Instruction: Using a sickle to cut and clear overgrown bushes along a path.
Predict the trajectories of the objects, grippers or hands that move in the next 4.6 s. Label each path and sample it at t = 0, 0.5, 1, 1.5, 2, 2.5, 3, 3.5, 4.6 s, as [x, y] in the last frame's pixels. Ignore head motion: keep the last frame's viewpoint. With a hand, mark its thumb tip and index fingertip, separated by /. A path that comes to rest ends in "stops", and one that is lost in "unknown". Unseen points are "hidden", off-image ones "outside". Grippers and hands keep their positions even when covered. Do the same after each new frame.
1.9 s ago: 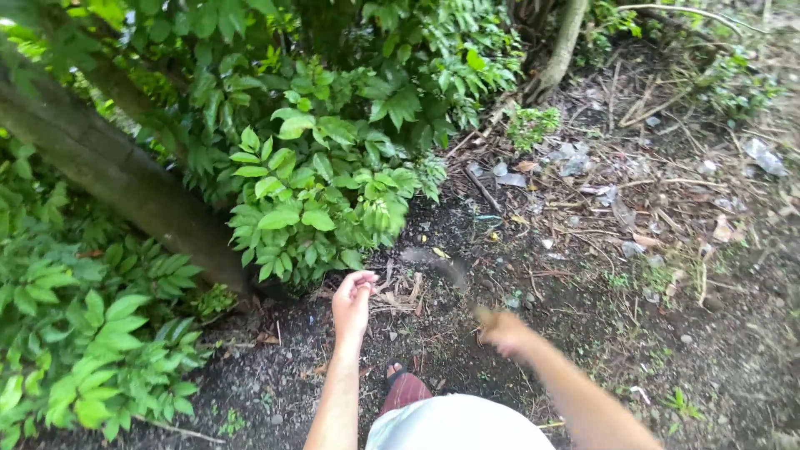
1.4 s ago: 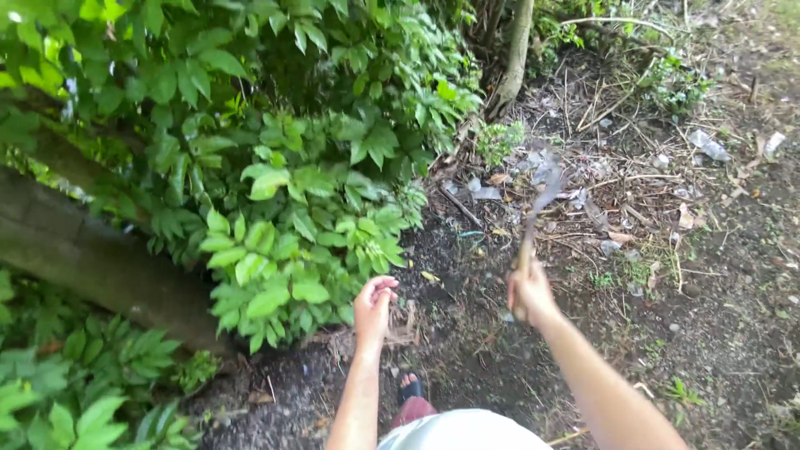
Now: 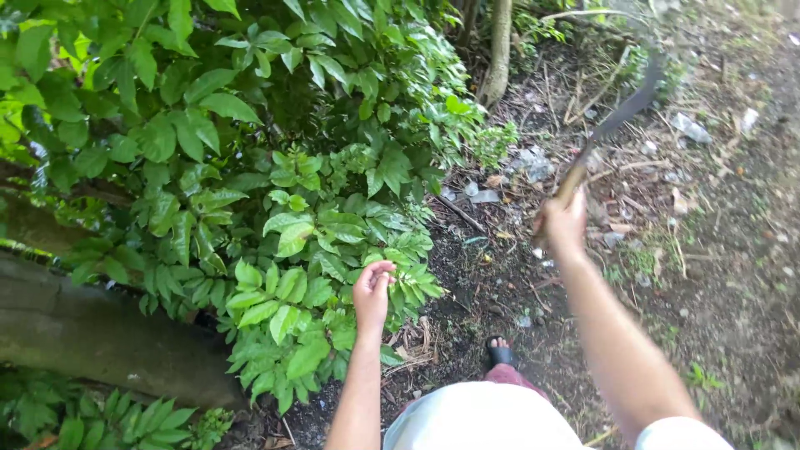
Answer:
curved sickle with wooden handle: [592, 141] [547, 190] [457, 142] [446, 151] [486, 135] [491, 201] [560, 122] [509, 217] [551, 139]
left hand: [387, 273]/[391, 265] [407, 257]/[409, 247] [402, 264]/[403, 253] [404, 266]/[405, 255] [411, 257]/[413, 247] [413, 259]/[414, 249] [415, 262]/[418, 253] [404, 260]/[406, 249] [410, 258]/[413, 248]
right hand: [548, 204]/[561, 187] [540, 242]/[539, 252] [464, 179]/[465, 182] [466, 186]/[464, 186] [497, 181]/[495, 178] [509, 239]/[507, 251] [534, 185]/[538, 188] [526, 263]/[524, 271] [532, 203]/[535, 203]

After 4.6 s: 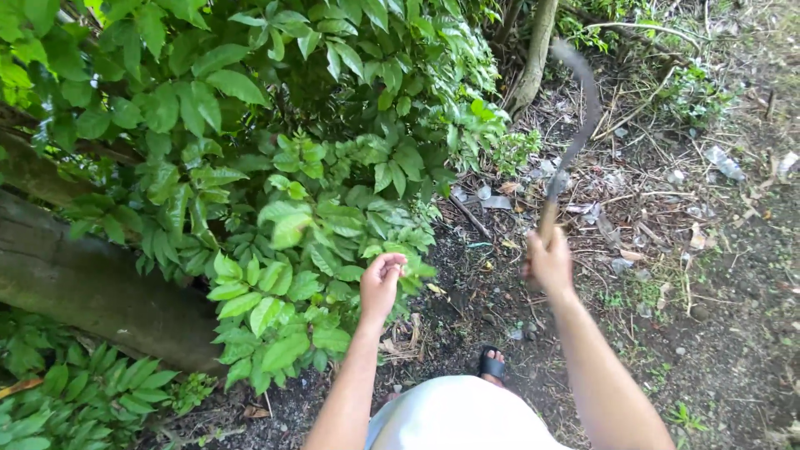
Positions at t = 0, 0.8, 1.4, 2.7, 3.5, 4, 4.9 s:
curved sickle with wooden handle: [562, 169] [601, 143] [566, 168] [507, 251] [514, 223] [580, 113] [549, 101]
left hand: [398, 267]/[402, 258] [444, 251]/[448, 242] [458, 246]/[463, 236] [479, 234]/[485, 226] [501, 192]/[506, 185] [542, 129]/[547, 123] [503, 115]/[506, 106]
right hand: [531, 233]/[535, 232] [566, 222]/[568, 214] [571, 219]/[573, 230] [529, 282]/[537, 292] [539, 262]/[543, 269] [583, 156]/[571, 166] [576, 152]/[575, 153]

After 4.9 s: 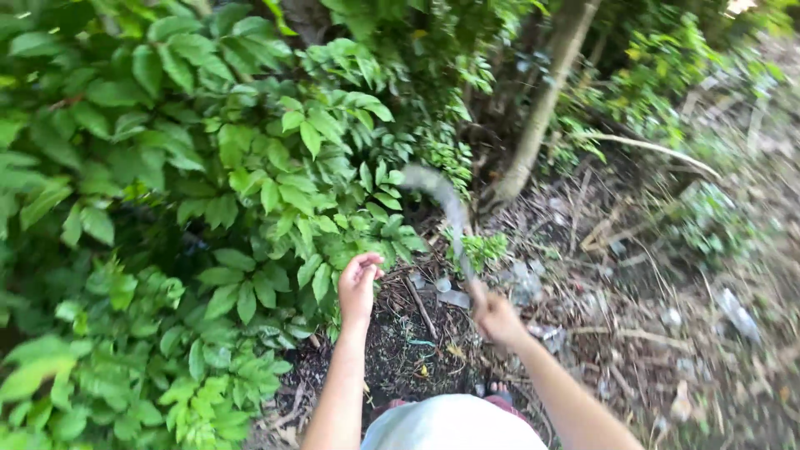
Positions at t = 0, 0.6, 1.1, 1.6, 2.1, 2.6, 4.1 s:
curved sickle with wooden handle: [459, 245] [520, 129] [445, 308] [459, 144] [348, 295] [327, 319] [424, 186]
left hand: [375, 266]/[380, 257] [390, 269]/[392, 259] [382, 310]/[380, 299] [361, 349]/[360, 338] [310, 438]/[307, 427] outside [316, 422]/[314, 407]
right hand: [477, 312]/[476, 312] [516, 183]/[517, 193] [488, 322]/[480, 312] [457, 213]/[455, 221] [408, 333]/[394, 314] [369, 343]/[400, 365] [428, 246]/[426, 268]

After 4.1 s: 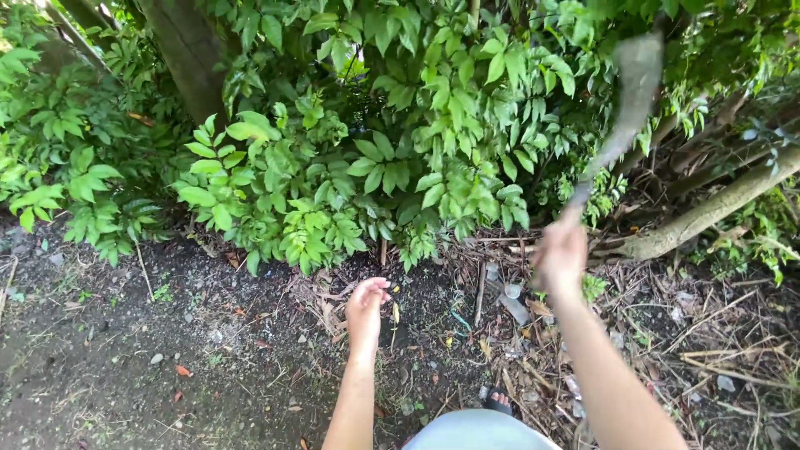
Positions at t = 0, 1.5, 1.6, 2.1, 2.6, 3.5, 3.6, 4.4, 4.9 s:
curved sickle with wooden handle: [595, 166] [622, 147] [564, 159] [512, 174] [443, 257] [451, 273] [477, 229] [551, 178] [461, 270]
left hand: [381, 290]/[386, 280] [391, 285]/[397, 277] [392, 283]/[397, 274] [394, 279]/[401, 269] [401, 279]/[406, 271] [411, 280]/[416, 272] [410, 280]/[415, 271] [406, 283]/[412, 273] [413, 282]/[418, 271]
right hand: [560, 218]/[544, 236] [571, 207]/[572, 196] [537, 225]/[533, 231] [524, 236]/[520, 233] [473, 298]/[469, 285] [490, 312]/[485, 304] [516, 275]/[509, 255] [559, 240]/[561, 244] [501, 319]/[498, 311]

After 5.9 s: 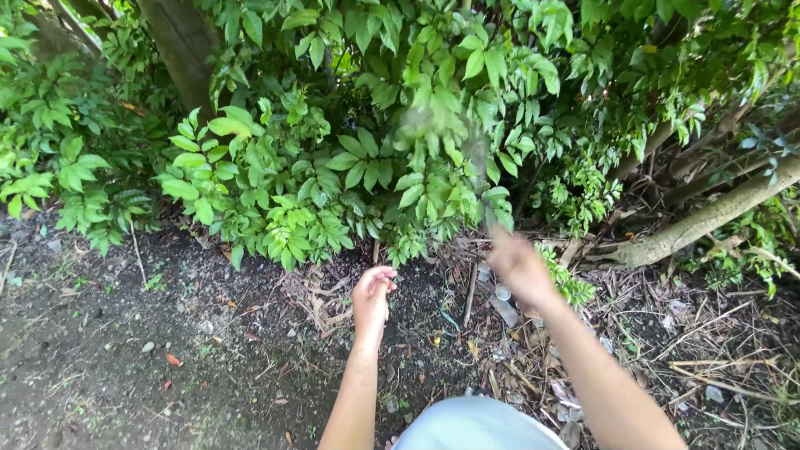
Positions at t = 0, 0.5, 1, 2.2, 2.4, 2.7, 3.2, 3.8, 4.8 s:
curved sickle with wooden handle: [482, 188] [433, 251] [615, 148] [447, 239] [556, 148] [463, 205] [561, 139] [466, 210] [559, 187]
left hand: [388, 280]/[394, 270] [386, 277]/[392, 270] [383, 280]/[389, 270] [381, 283]/[387, 274] [378, 283]/[384, 273] [378, 280]/[385, 272] [373, 283]/[378, 274] [376, 282]/[381, 273] [386, 287]/[392, 279]
right hand: [493, 240]/[493, 249] [455, 305]/[454, 289] [558, 199]/[578, 182] [469, 292]/[463, 267] [533, 214]/[539, 200] [476, 259]/[474, 262] [535, 206]/[526, 198] [488, 265]/[491, 260] [514, 250]/[525, 243]

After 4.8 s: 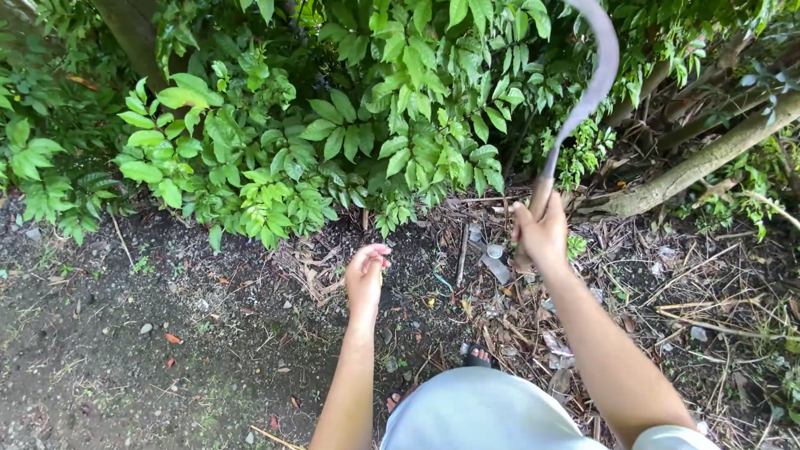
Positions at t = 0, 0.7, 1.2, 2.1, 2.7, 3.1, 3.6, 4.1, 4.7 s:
curved sickle with wooden handle: [560, 138] [556, 124] [424, 269] [452, 211] [442, 279] [562, 134] [488, 181] [451, 263] [500, 140]
right hand: [513, 210]/[524, 201] [512, 198]/[518, 195] [466, 317]/[467, 305] [486, 268]/[486, 265] [483, 323]/[475, 311] [528, 209]/[531, 208] [511, 226]/[513, 228] [487, 300]/[484, 290] [500, 213]/[499, 202]

